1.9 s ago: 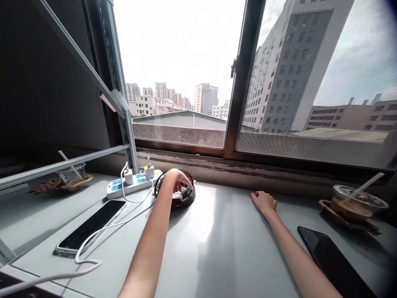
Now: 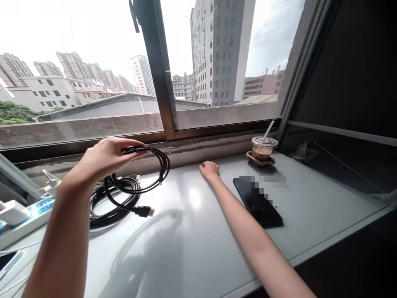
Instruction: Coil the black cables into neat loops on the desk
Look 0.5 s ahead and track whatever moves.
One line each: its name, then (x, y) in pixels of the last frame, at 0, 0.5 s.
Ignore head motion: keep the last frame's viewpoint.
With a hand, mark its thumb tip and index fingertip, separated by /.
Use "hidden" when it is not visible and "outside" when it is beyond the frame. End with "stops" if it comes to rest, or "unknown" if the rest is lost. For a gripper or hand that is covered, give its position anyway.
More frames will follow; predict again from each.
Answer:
short black HDMI cable: (138, 175) (186, 182)
left hand: (144, 152)/(142, 147) (184, 168)/(195, 162)

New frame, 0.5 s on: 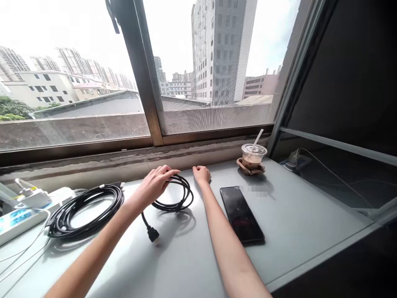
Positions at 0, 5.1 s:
short black HDMI cable: (169, 195) (115, 176)
left hand: (167, 180)/(180, 173) (71, 136)/(76, 114)
right hand: (192, 170)/(194, 173) (141, 138)/(135, 139)

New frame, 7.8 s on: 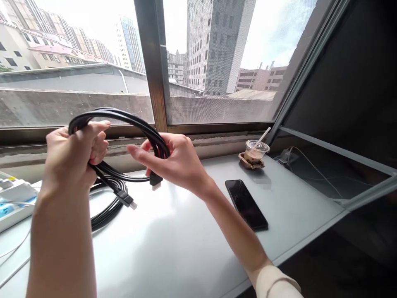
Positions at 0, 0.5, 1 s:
short black HDMI cable: (121, 147) (151, 163) (157, 180)
left hand: (111, 123)/(93, 143) (148, 139)/(130, 154) (145, 159)/(142, 174)
right hand: (122, 152)/(137, 159) (157, 128)/(155, 133) (158, 164)/(153, 150)

